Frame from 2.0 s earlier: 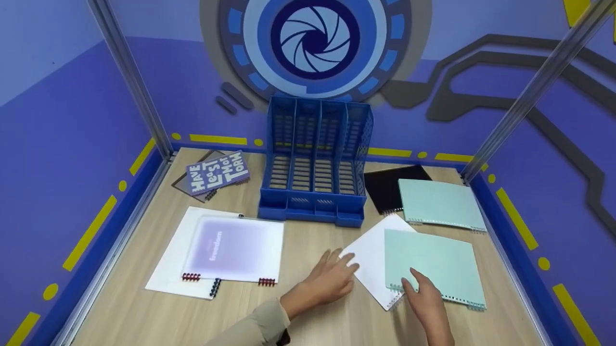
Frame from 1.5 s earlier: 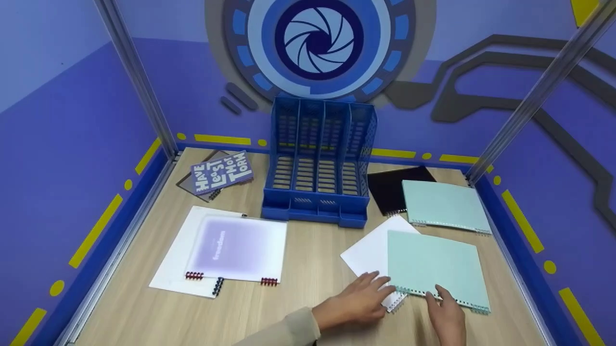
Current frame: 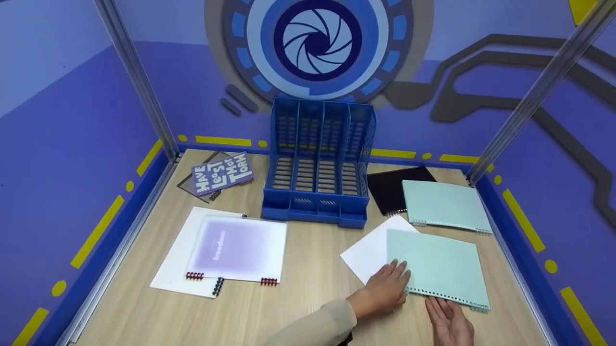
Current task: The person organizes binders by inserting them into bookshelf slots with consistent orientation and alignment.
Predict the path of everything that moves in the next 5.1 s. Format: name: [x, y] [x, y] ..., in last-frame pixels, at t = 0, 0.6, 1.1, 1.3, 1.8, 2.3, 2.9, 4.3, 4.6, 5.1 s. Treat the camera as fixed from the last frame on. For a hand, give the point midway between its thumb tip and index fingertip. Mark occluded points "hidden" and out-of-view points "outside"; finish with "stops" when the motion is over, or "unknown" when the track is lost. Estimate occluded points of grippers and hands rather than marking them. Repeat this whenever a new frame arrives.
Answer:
mint green spiral notebook: [436, 268] [436, 267] [434, 267] [432, 267] [427, 264] [431, 253] [427, 240] [421, 224] [413, 224] [410, 214]
left hand: [410, 285] [409, 283] [406, 280] [404, 281] [396, 278] [398, 267] [372, 247] [271, 199] [269, 202] [268, 204]
right hand: [451, 299] [450, 293] [446, 294] [447, 288] [434, 275] [437, 266] [434, 256] [424, 244] [417, 243] [413, 232]

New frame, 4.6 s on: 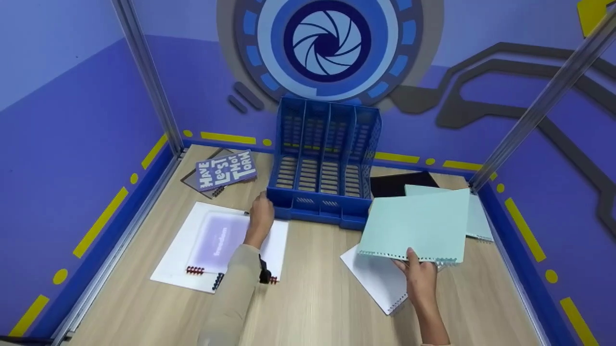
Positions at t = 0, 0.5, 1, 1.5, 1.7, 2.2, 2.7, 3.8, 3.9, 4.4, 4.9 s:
mint green spiral notebook: [416, 227] [413, 217] [402, 206] [399, 187] [395, 181] [389, 162] [384, 159] [380, 157] [377, 157] [371, 152] [368, 151]
right hand: [418, 247] [414, 236] [404, 225] [401, 206] [398, 201] [388, 187] [381, 184] [375, 185] [373, 186] [368, 179] [364, 176]

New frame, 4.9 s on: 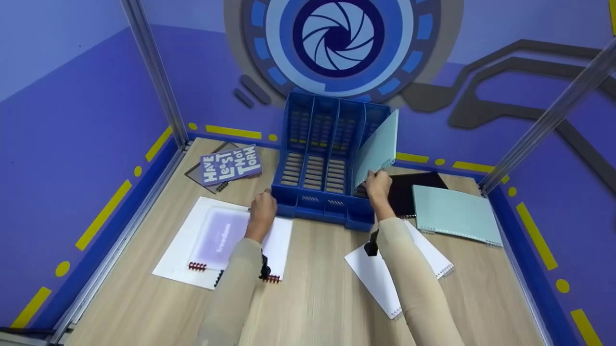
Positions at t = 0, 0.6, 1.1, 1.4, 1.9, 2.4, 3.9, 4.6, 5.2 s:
white spiral notebook: [377, 270] [377, 270] [377, 270] [377, 270] [377, 270] [377, 270] [377, 270] [377, 270] [397, 264]
left hand: [275, 201] [275, 201] [275, 202] [275, 201] [275, 200] [272, 209] [396, 297] [409, 313] [405, 310]
right hand: [372, 175] [371, 169] [373, 173] [374, 173] [369, 191] [368, 219] [446, 280] [444, 284] [444, 286]

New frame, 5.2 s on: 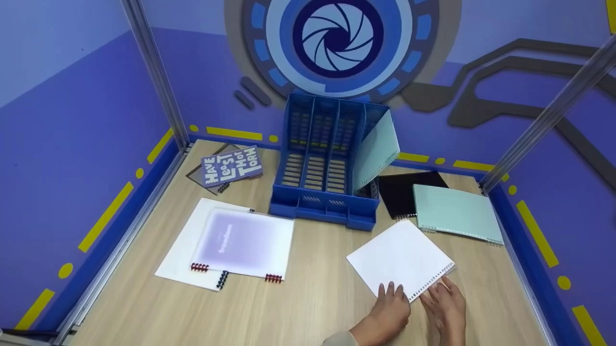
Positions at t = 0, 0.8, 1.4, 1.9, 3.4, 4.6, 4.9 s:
white spiral notebook: [400, 259] [400, 258] [406, 261] [410, 268] [433, 240] [444, 231] [446, 232]
left hand: [408, 308] [402, 300] [400, 298] [391, 304] [379, 272] [278, 199] [276, 200]
right hand: [446, 284] [437, 285] [424, 278] [422, 277] [436, 265] [444, 263] [444, 261]

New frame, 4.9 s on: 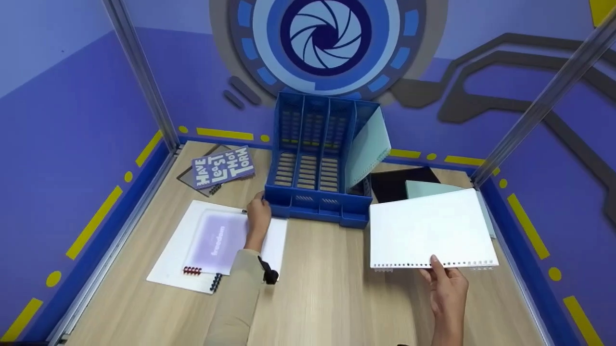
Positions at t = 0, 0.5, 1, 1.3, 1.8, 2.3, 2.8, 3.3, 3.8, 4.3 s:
white spiral notebook: [430, 232] [412, 223] [399, 206] [399, 198] [394, 182] [395, 176] [394, 168] [389, 152] [382, 149] [383, 155]
right hand: [436, 257] [417, 247] [404, 233] [404, 225] [401, 209] [401, 204] [398, 194] [390, 182] [383, 182] [380, 183]

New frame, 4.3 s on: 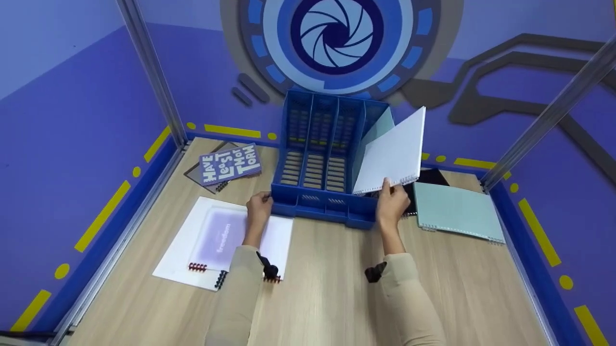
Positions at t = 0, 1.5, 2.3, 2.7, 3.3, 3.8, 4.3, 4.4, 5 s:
white spiral notebook: [392, 156] [385, 149] [375, 150] stops
right hand: [388, 185] [380, 174] [376, 174] [376, 174] [377, 173] [377, 170] [377, 174] [378, 176] [378, 187]

